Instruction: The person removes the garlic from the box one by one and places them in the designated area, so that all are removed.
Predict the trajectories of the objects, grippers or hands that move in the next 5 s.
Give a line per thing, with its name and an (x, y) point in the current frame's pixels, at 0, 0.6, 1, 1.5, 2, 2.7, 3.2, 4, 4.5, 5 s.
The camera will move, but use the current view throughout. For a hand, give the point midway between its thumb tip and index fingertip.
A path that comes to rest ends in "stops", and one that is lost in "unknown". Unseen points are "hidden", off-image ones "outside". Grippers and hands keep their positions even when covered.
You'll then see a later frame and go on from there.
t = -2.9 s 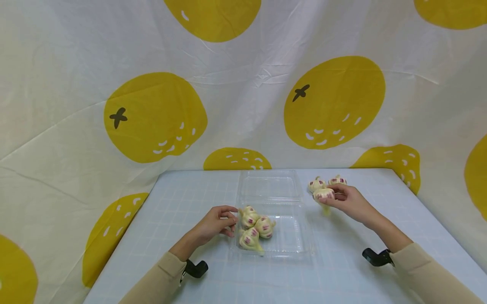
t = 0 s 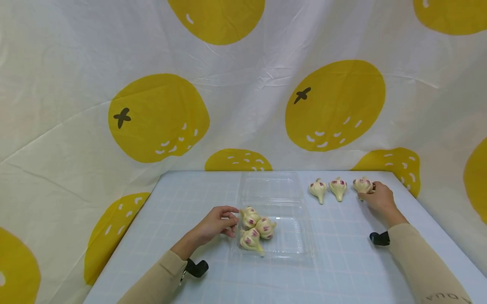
garlic bulb with purple marks: (266, 227) (266, 227) (266, 227) (266, 227) (266, 227) (266, 227) (266, 227) (266, 225) (268, 223) (273, 220)
right hand: (370, 192) (373, 193) (367, 193) (343, 197) (315, 208) (291, 226) (273, 237) (267, 228) (267, 226) (270, 222)

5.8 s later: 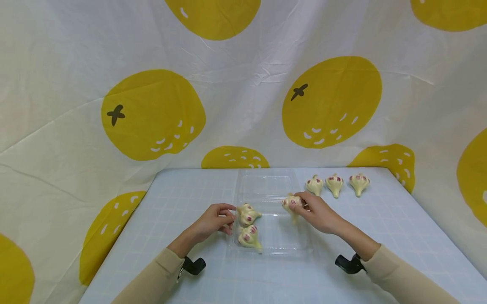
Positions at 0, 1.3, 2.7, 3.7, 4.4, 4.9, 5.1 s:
garlic bulb with purple marks: (292, 204) (324, 208) (325, 212) stops
right hand: (291, 204) (323, 204) (329, 203) (306, 210) (276, 228) (260, 233) (254, 236)

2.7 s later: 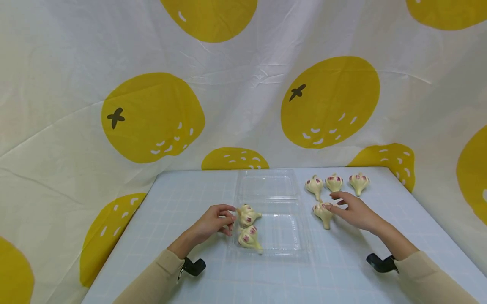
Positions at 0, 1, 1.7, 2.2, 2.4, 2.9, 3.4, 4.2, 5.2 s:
garlic bulb with purple marks: (248, 238) (248, 238) (248, 238) (248, 238) (248, 238) (248, 237) (249, 236) (255, 231) (290, 212)
right hand: (329, 203) (305, 210) (276, 229) (260, 234) (254, 237) (246, 238) (244, 238) (250, 234) (287, 212)

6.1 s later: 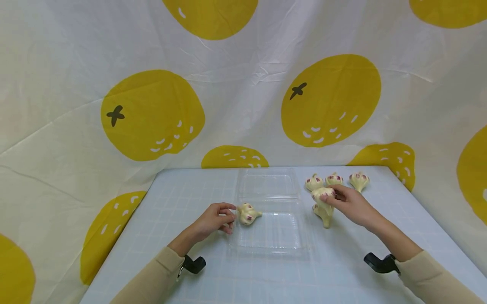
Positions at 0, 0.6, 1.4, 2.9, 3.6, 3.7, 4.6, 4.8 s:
garlic bulb with purple marks: (323, 197) (346, 197) (348, 207) (347, 211) stops
right hand: (324, 195) (348, 196) (350, 206) (352, 208) (349, 208) (349, 209) (355, 203) (357, 201)

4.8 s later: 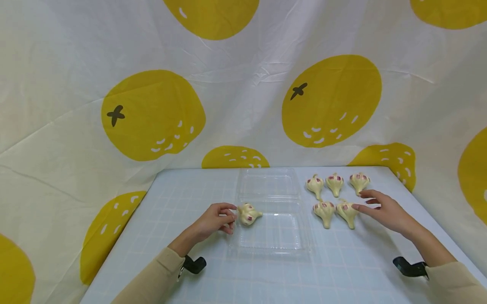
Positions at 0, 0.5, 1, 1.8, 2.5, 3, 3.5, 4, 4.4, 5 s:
garlic bulb with purple marks: (248, 214) (248, 214) (248, 214) (248, 214) (248, 216) (249, 224) (253, 225) (276, 212) (302, 202) (356, 189)
right hand: (358, 202) (339, 200) (301, 218) (258, 219) (246, 219) (246, 226) (250, 230) (275, 216) (303, 204) (360, 188)

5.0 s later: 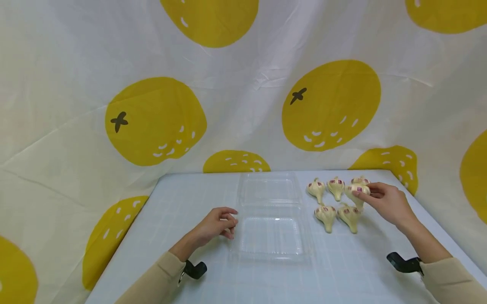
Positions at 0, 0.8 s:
garlic bulb with purple marks: (357, 193) (372, 210)
right hand: (361, 192) (381, 207)

